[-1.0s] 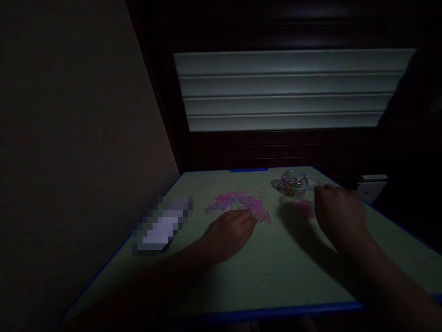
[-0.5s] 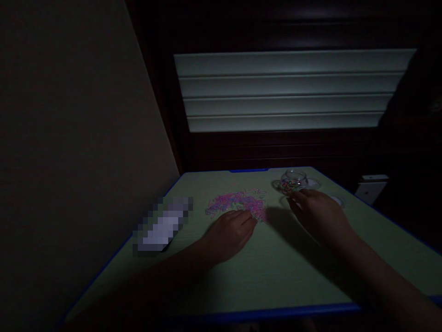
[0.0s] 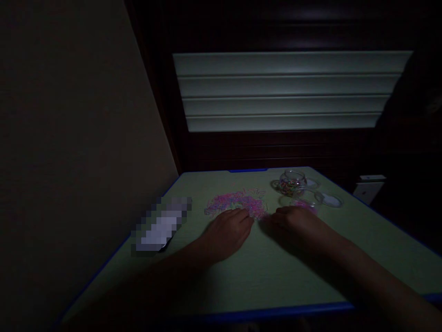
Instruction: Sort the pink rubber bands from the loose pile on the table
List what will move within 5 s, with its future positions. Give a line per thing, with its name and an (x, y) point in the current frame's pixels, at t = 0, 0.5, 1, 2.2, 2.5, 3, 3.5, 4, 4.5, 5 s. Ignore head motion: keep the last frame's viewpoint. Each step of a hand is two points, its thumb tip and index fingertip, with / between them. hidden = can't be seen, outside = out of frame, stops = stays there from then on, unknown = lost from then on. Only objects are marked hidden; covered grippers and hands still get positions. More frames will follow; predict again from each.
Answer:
left hand: (249, 226)/(250, 228) (231, 213)/(232, 215) (230, 213)/(229, 216) (231, 210)/(231, 212) (231, 211)/(231, 215) (231, 212)/(231, 214) (234, 213)/(235, 214) (246, 220)/(248, 221) (249, 224)/(254, 222) (253, 227)/(255, 226)
right hand: (274, 224)/(276, 229) (275, 224)/(275, 229) (276, 224)/(277, 230) (274, 224)/(275, 230) (275, 224)/(275, 229) (274, 224)/(275, 229) (274, 224)/(274, 228) (274, 223)/(277, 228) (275, 221)/(266, 215) (273, 225)/(267, 224)

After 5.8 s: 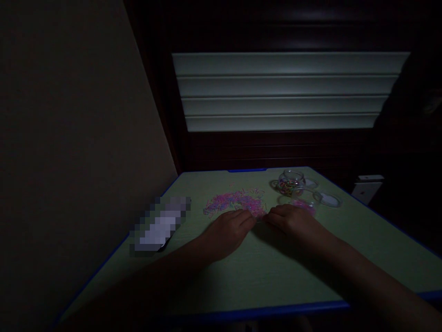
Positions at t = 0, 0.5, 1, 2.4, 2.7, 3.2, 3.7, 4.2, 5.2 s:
pink rubber band: (264, 218) (268, 214) (302, 189) hidden hidden hidden hidden hidden hidden
left hand: (250, 227)/(254, 226) (250, 227)/(251, 228) (248, 227)/(250, 229) (247, 225)/(247, 227) (233, 212)/(235, 214) (221, 212)/(225, 213) (218, 213)/(224, 213) (219, 215)/(227, 210) (219, 216)/(226, 213)
right hand: (273, 224)/(267, 225) (277, 218)/(275, 221) (308, 196)/(304, 196) (272, 223)/(274, 226) stops

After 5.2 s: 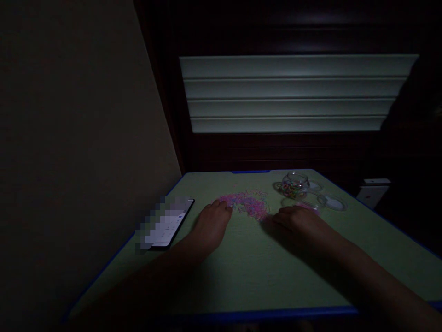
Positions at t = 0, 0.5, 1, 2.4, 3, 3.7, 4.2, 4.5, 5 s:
pink rubber band: hidden hidden hidden hidden (268, 219) (276, 211) (306, 193) (314, 195) hidden
left hand: (223, 216)/(229, 214) (222, 216)/(228, 215) (223, 216)/(230, 211) (252, 227)/(256, 226) (253, 228)/(256, 228) (251, 228)/(254, 227) stops
right hand: (276, 225)/(276, 228) (276, 224)/(276, 228) (277, 224)/(277, 229) (274, 226)/(272, 228) (276, 225)/(272, 228) (283, 214)/(281, 217) (314, 199)/(312, 201) (323, 198)/(321, 202) (320, 199)/(320, 204)

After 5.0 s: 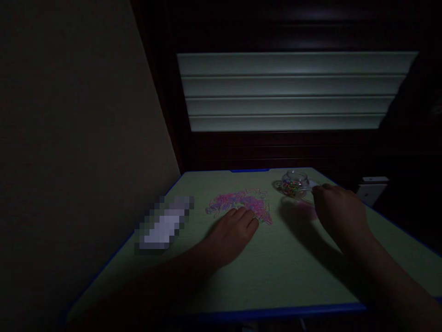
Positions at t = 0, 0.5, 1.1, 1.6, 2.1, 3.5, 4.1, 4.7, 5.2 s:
pink rubber band: hidden hidden hidden hidden hidden hidden hidden (267, 218) (274, 211)
left hand: (250, 227)/(253, 228) (248, 227)/(251, 228) (224, 213)/(230, 212) (214, 216)/(218, 219) (215, 215)/(219, 216) (249, 229)/(249, 231) (254, 234)/(254, 235) (255, 230)/(257, 228) (252, 229)/(253, 230)
right hand: (321, 198)/(320, 203) (287, 213)/(287, 217) (281, 221)/(280, 226) (281, 221)/(282, 226) (281, 221)/(282, 226) (273, 226)/(265, 220) (273, 232)/(268, 231) (277, 226)/(272, 227) (283, 216)/(277, 215)

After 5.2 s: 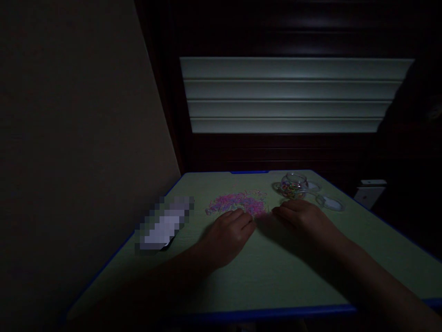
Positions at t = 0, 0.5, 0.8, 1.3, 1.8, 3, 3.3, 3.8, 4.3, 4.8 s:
pink rubber band: (273, 212) (308, 194) (314, 194) hidden hidden hidden hidden hidden hidden hidden
left hand: (251, 230)/(252, 230) (251, 229)/(251, 231) (251, 230)/(251, 231) (250, 230)/(251, 231) (248, 227)/(245, 231) (250, 215)/(253, 214) (252, 215)/(254, 215) (251, 213)/(253, 213) stops
right hand: (282, 217)/(276, 216) (315, 200)/(311, 201) (322, 199)/(318, 201) (321, 199)/(317, 202) (289, 205)/(287, 206) (276, 214)/(273, 212) (277, 214)/(274, 214) (278, 213)/(277, 214) stops

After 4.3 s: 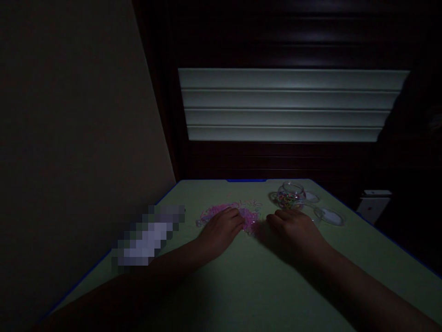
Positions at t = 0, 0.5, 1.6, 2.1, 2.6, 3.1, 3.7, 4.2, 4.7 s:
pink rubber band: hidden hidden hidden hidden hidden hidden (256, 224) (276, 211) (300, 203)
left hand: (244, 226)/(244, 227) (244, 226)/(245, 227) (241, 225)/(244, 226) (245, 226)/(248, 226) (245, 226)/(248, 228) (247, 229)/(249, 231) stops
right hand: (273, 226)/(274, 230) (271, 227)/(274, 232) (270, 229)/(272, 234) (262, 236)/(255, 227) (265, 229)/(257, 215) (259, 232)/(253, 227) (263, 233)/(258, 235) (286, 219)/(277, 215) (311, 212)/(302, 209)

